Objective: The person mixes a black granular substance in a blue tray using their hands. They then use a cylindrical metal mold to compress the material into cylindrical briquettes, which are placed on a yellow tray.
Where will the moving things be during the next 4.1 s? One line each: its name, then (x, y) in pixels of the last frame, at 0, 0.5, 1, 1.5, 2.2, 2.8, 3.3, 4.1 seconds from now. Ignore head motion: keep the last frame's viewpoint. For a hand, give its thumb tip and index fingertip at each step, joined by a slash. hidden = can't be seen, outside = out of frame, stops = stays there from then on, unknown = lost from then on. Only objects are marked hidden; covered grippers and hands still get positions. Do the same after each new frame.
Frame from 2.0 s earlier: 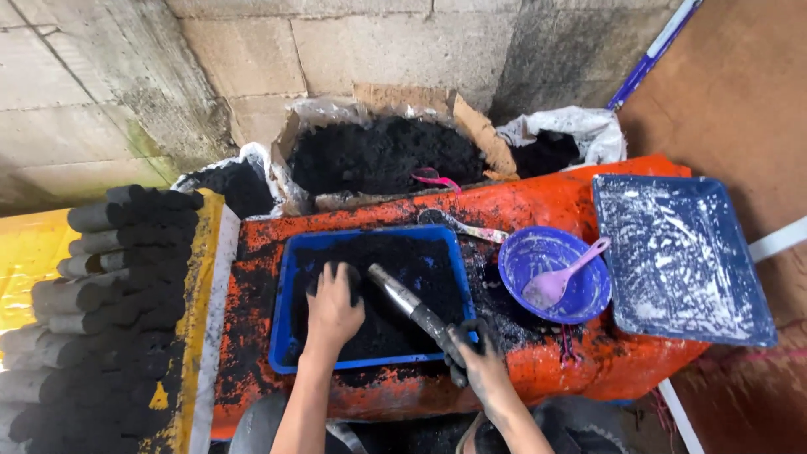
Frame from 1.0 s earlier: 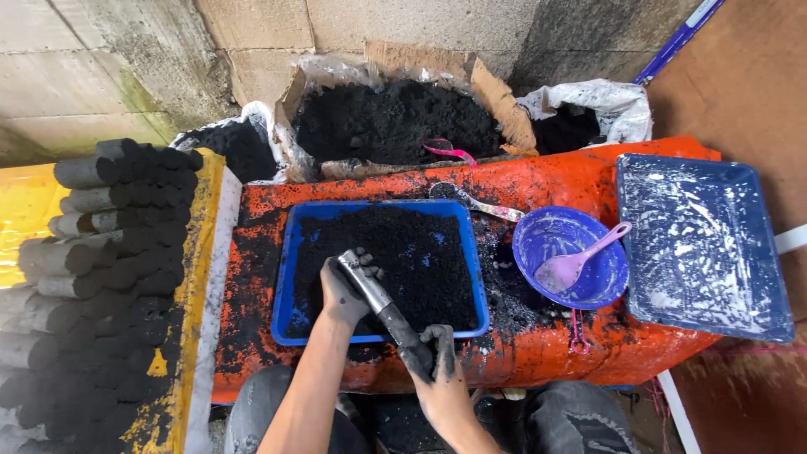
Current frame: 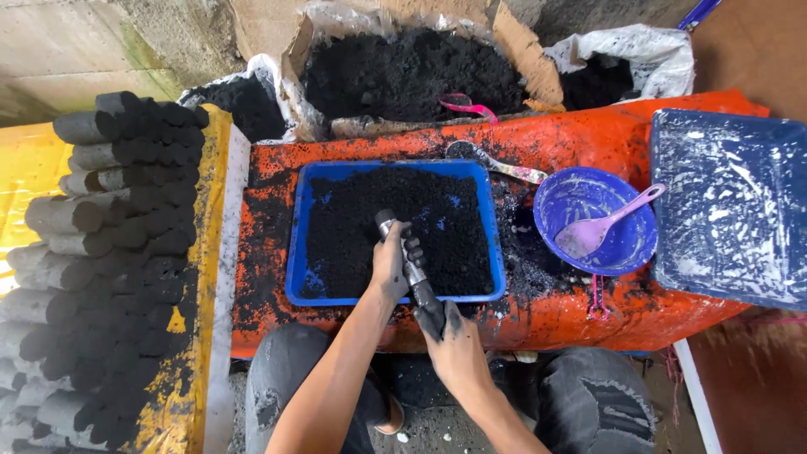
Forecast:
cylindrical metal mold with black handle: (415, 274) (423, 275) (421, 298) (420, 302) (420, 306) (356, 270) (279, 224) (280, 251)
black cylindrical briquette: (385, 217) (393, 209) (434, 217) (457, 230) (461, 233) (474, 209) (469, 213) (449, 227)
left hand: (406, 224)/(408, 224) (423, 227)/(422, 238) (452, 250)/(448, 261) (461, 265)/(452, 276) (467, 269)/(458, 276) (384, 210)/(382, 233) (299, 200)/(272, 205) (384, 218)/(378, 205)
right hand: (420, 322)/(435, 322) (424, 304)/(436, 306) (437, 217)/(472, 223) (415, 242)/(438, 215) (456, 246)/(451, 218) (463, 225)/(460, 204) (458, 215)/(456, 199) (437, 237)/(436, 225)

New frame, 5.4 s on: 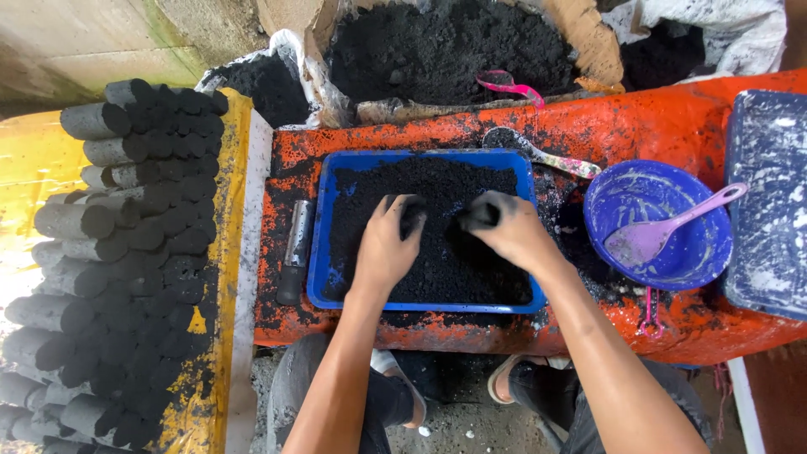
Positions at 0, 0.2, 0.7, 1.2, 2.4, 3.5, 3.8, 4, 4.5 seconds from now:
black cylindrical briquette: (478, 217) (462, 209) (431, 238) (439, 224) (465, 200) (469, 191) stops
left hand: (421, 217)/(420, 200) (422, 197)/(420, 185) (379, 191)/(406, 172) (354, 180)/(397, 164) (444, 217)/(446, 184) (448, 219)/(436, 183) (466, 232)/(455, 194) (460, 232)/(455, 195) (457, 230)/(456, 187)
right hand: (472, 229)/(470, 208) (460, 208)/(459, 194) (425, 240)/(421, 220) (437, 224)/(438, 207) (459, 196)/(461, 183) (474, 186)/(477, 182) (477, 182)/(479, 180) (470, 183)/(477, 181) (471, 183)/(476, 180)

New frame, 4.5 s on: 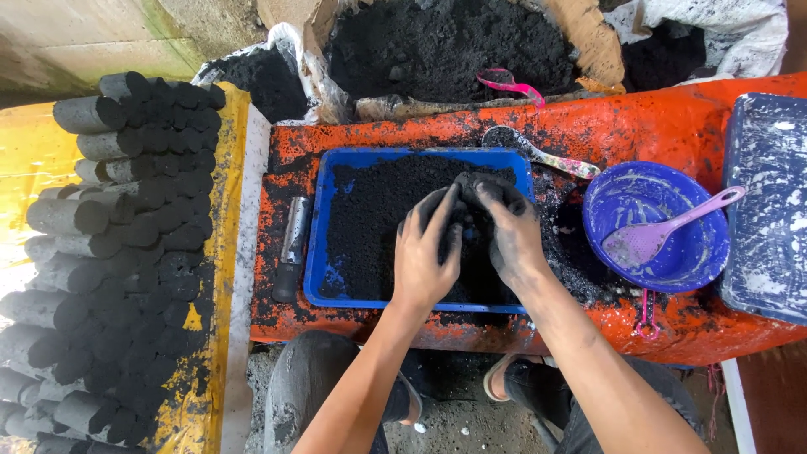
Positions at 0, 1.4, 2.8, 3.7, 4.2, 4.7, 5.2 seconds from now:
black cylindrical briquette: (473, 189) (474, 191) (498, 192) (469, 210) (459, 214) (462, 215) (467, 213)
left hand: (456, 229)/(455, 186) (447, 229)/(465, 195) (431, 243)/(434, 225) (457, 219)/(446, 201) (462, 231)/(452, 200) (451, 216)/(445, 194) (463, 224)/(459, 194)
right hand: (470, 182)/(475, 179) (484, 184)/(476, 184) (505, 190)/(507, 183) (472, 203)/(470, 199) (468, 213)/(467, 208) (471, 209)/(461, 209) (483, 206)/(464, 210)

